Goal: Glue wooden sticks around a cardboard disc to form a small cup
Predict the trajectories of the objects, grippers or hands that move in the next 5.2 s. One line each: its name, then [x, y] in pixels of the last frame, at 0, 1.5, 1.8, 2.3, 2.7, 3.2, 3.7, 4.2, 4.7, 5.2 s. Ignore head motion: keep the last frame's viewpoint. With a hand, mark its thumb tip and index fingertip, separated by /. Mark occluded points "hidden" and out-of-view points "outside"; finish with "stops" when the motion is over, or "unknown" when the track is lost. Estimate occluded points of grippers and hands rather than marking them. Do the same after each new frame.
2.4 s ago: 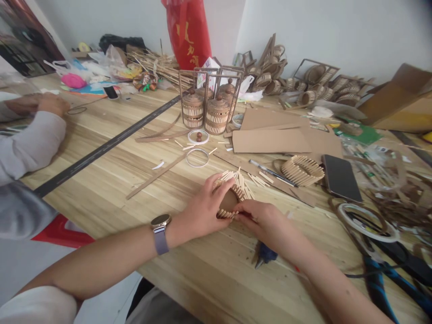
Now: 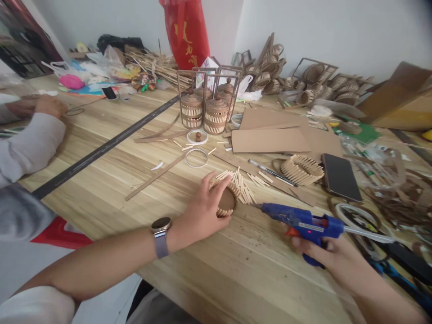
blue hot glue gun: hidden [272, 234] [273, 234] [272, 234] [272, 234] [289, 226] [284, 236] stops
short wooden stick: hidden hidden hidden hidden hidden hidden hidden [254, 195] [257, 198] [235, 211]

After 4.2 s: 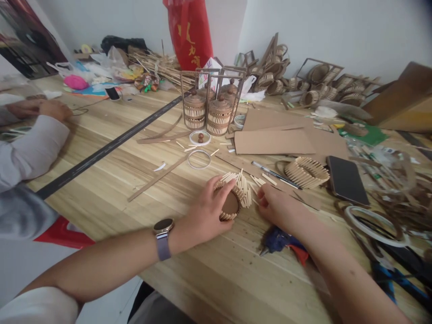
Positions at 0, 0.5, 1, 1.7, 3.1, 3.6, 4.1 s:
blue hot glue gun: [283, 240] [283, 240] [283, 240] [283, 240] [293, 237] [290, 226] [287, 241]
short wooden stick: [257, 197] [261, 201] [238, 213] [236, 214] hidden hidden hidden
right hand: [264, 205]/[258, 200] [264, 203]/[260, 209] [244, 215]/[240, 218] [242, 214]/[240, 219] [304, 249]/[306, 243] [299, 243]/[296, 232] [272, 247]/[271, 238]

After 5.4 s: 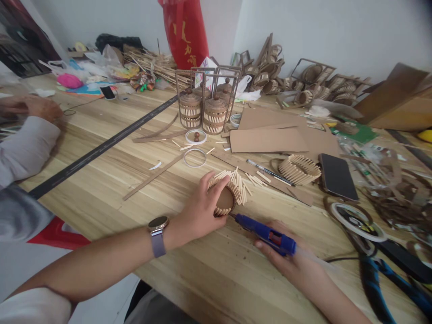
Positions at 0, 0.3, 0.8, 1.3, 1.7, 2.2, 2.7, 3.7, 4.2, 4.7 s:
blue hot glue gun: [269, 235] [269, 235] [269, 235] [269, 235] [269, 235] [298, 232] [294, 225] stops
short wooden stick: hidden hidden hidden hidden hidden hidden hidden [244, 202] [232, 210] [230, 209]
right hand: [257, 238]/[261, 242] [256, 238]/[264, 245] [256, 237]/[263, 243] [255, 237]/[263, 244] [256, 236]/[262, 244] [292, 233]/[293, 252] [263, 203]/[266, 205] [251, 202]/[245, 207] [236, 210]/[230, 216] [237, 210]/[232, 217]

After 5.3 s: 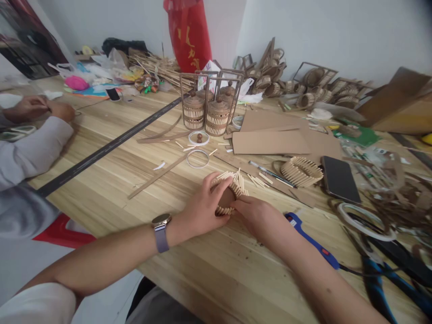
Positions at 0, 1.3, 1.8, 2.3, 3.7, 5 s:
blue hot glue gun: [299, 229] [299, 229] [289, 230] [300, 227] [270, 230] [274, 226]
right hand: [240, 210]/[236, 218] [285, 220]/[284, 227] [303, 241]/[303, 242] [288, 241]/[285, 236] [260, 235]/[260, 230] [262, 230]/[261, 230]

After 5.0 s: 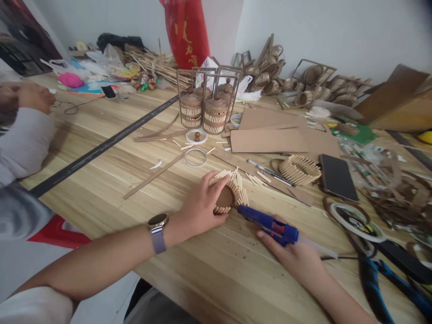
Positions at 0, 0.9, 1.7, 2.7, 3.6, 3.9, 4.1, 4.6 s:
blue hot glue gun: [271, 225] [293, 219] stops
short wooden stick: hidden hidden [245, 196] [230, 207] [229, 207] [229, 207] [228, 207] hidden
right hand: [260, 229]/[259, 229] [254, 199]/[256, 199] [254, 200]/[250, 202] [232, 206]/[229, 210] [230, 204]/[230, 207] [230, 204]/[229, 207] [231, 204]/[229, 207] [272, 204]/[269, 210]

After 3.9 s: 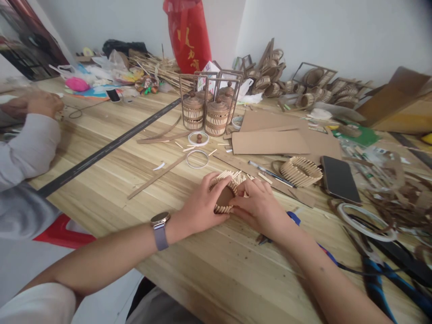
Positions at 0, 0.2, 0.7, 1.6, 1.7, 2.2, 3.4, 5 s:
blue hot glue gun: [294, 221] [294, 221] [294, 221] [287, 223] [299, 219] [274, 228] [268, 228] [280, 231]
right hand: [232, 205]/[231, 208] [232, 205]/[231, 208] [273, 205]/[270, 211] [294, 237]/[291, 226] [293, 235]/[288, 226] [262, 233]/[260, 230] [258, 232]/[262, 235] [276, 223]/[293, 237]

